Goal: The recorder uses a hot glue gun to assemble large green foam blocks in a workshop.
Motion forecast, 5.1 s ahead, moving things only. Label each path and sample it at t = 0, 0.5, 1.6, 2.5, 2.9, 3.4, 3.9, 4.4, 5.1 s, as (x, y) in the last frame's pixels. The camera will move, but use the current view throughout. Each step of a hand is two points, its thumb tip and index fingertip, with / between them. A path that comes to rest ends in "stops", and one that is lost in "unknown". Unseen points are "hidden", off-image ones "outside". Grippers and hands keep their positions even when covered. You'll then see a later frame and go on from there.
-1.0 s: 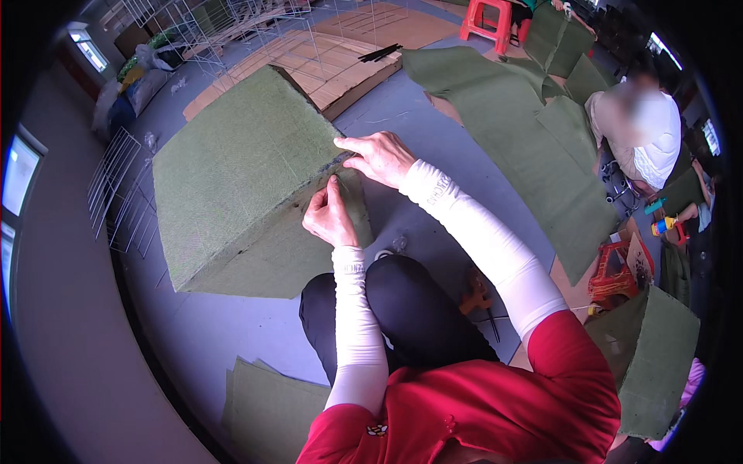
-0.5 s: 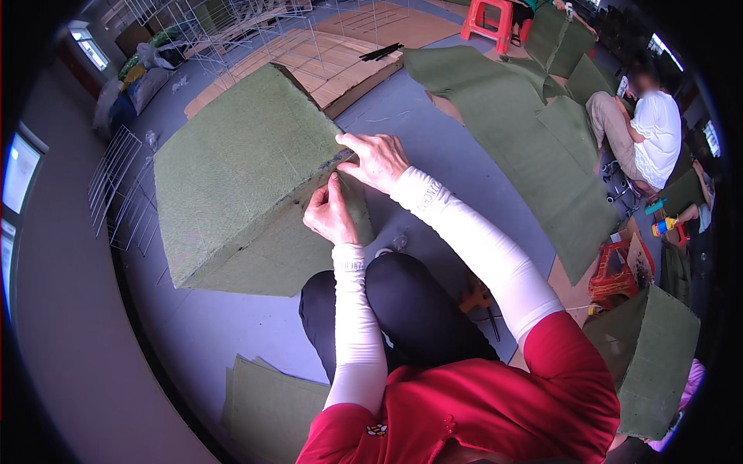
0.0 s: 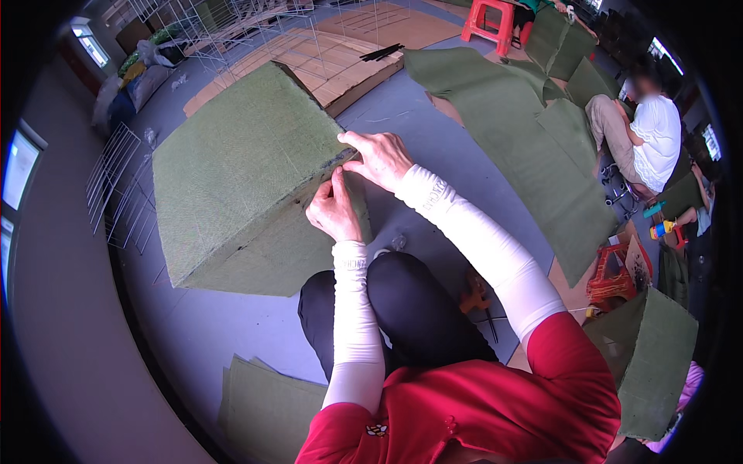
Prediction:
left hand: (337, 168)/(342, 186) (339, 167)/(340, 185) (335, 169)/(341, 187) (339, 165)/(343, 182) (337, 167)/(342, 184) (340, 168)/(341, 183) (338, 171)/(339, 184) (342, 175)/(336, 191) (331, 167)/(294, 143)

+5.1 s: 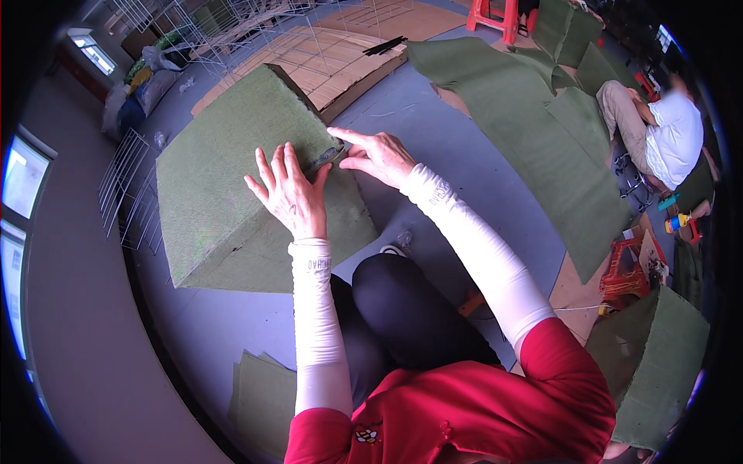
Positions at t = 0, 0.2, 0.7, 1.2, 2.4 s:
right hand: (341, 165)/(331, 135) (336, 158)/(333, 131) (339, 155)/(330, 132) (352, 145)/(346, 122) (338, 162)/(338, 141)

